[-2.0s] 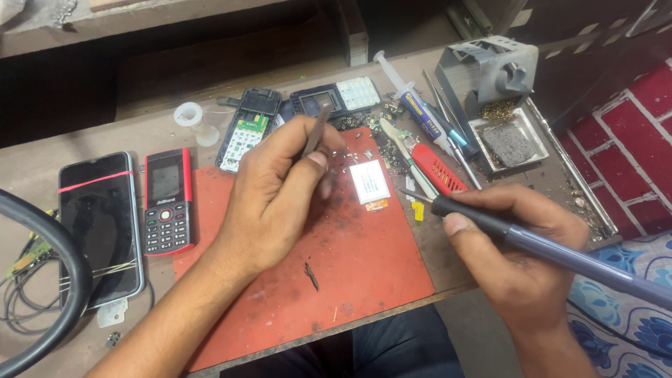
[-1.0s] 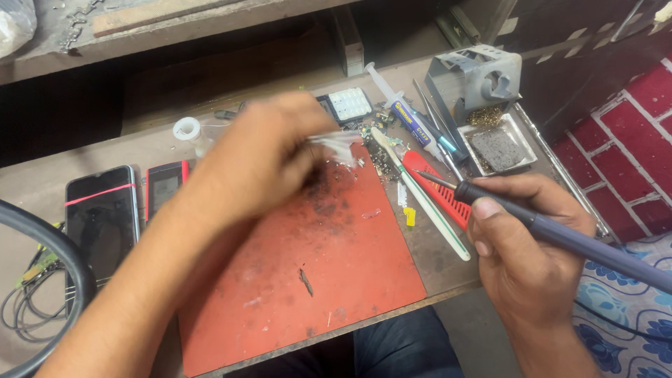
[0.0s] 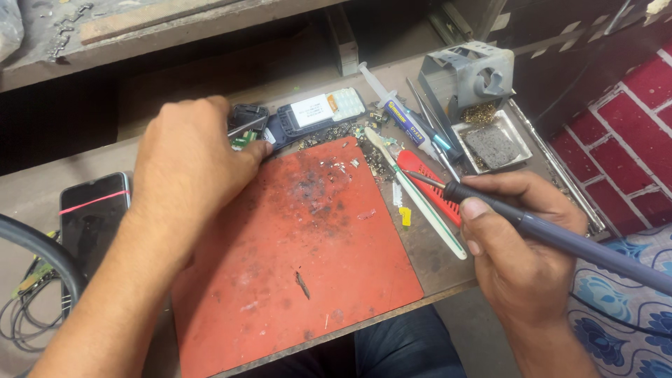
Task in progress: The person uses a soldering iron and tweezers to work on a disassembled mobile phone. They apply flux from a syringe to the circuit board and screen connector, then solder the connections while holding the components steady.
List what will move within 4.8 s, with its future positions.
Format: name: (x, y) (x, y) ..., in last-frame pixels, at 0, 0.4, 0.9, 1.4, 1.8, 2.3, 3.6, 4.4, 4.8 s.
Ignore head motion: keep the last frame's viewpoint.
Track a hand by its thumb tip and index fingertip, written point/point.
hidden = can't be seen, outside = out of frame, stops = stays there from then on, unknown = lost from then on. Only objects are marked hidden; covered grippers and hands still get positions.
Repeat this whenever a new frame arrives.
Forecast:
blue-gray soldering iron: (549, 234) (549, 235) (549, 235) (547, 233) (546, 233) (545, 233) (564, 223) (658, 152) (602, 136)
metal tweezers: (237, 130) (237, 124) (330, 180) (327, 205) hidden hidden (307, 171) (387, 110) (441, 84)
opened phone body with exposed circuit board: (243, 130) (243, 131) (330, 189) (341, 209) (342, 212) (351, 213) (355, 205) stops
left hand: (263, 146)/(224, 128) (257, 138)/(228, 116) (345, 200)/(318, 156) (354, 234)/(321, 168) (357, 241)/(311, 191) (355, 266)/(338, 213) (308, 181)/(321, 168) (391, 119)/(406, 84) (422, 99)/(464, 42)
right hand: (473, 207)/(468, 191) (471, 208)/(468, 190) (473, 209)/(467, 190) (475, 207)/(468, 188) (473, 206)/(469, 187) (472, 209)/(467, 189) (495, 196)/(483, 180) (583, 134)/(572, 117) (510, 121)/(514, 106)

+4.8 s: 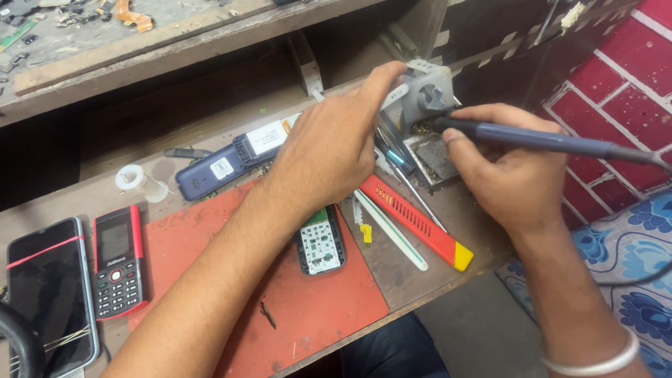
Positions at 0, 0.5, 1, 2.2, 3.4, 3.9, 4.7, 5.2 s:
blue-gray soldering iron: (536, 140) (532, 144) (524, 155) (579, 156) (445, 203) stops
metal tweezers: (382, 103) (382, 105) (380, 108) (314, 84) (134, 174) (215, 210) (215, 222) (214, 221)
small white solder wire spool: (142, 184) (142, 184) (142, 184) (142, 184) (182, 179) (255, 204) (251, 210) (251, 210)
left hand: (367, 119)/(397, 63) (359, 127)/(390, 68) (358, 133)/(390, 67) (290, 115)/(322, 52) (171, 185)/(168, 156) (262, 217)/(251, 179) (256, 223)/(248, 182) (254, 222)/(247, 184)
right hand: (453, 132)/(456, 117) (447, 136)/(448, 121) (448, 130)/(454, 116) (537, 139)/(516, 143) (410, 199)/(388, 189) stops

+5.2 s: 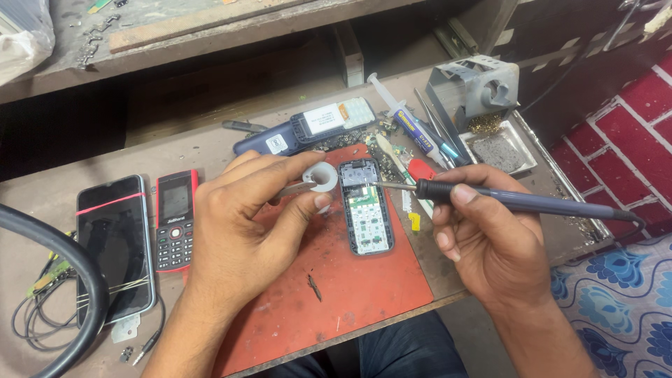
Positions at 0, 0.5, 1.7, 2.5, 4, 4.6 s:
blue-gray soldering iron: (505, 198) (505, 198) (506, 200) (506, 200) (508, 201) (515, 221)
metal tweezers: (288, 190) (287, 189) (288, 190) (287, 190) (167, 124) (304, 142)
small white solder wire spool: (322, 184) (321, 183) (322, 184) (321, 184) (198, 145) (200, 152)
left hand: (323, 195)/(322, 158) (322, 194)/(320, 157) (324, 195)/(320, 157) (324, 196)/(320, 158) (206, 143)/(158, 94) (310, 145)/(307, 121)
right hand: (468, 194)/(447, 182) (469, 193)/(446, 182) (467, 193)/(445, 181) (468, 193)/(446, 180) (468, 196)/(448, 181) (434, 202)/(435, 178)

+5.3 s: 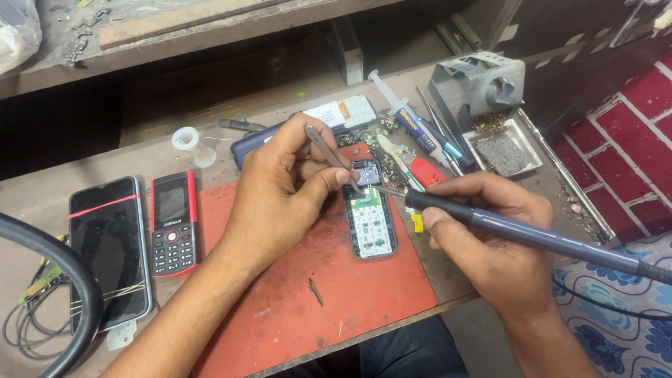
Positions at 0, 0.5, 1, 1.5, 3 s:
right hand: (433, 214)/(433, 193) (421, 219)/(421, 203) stops

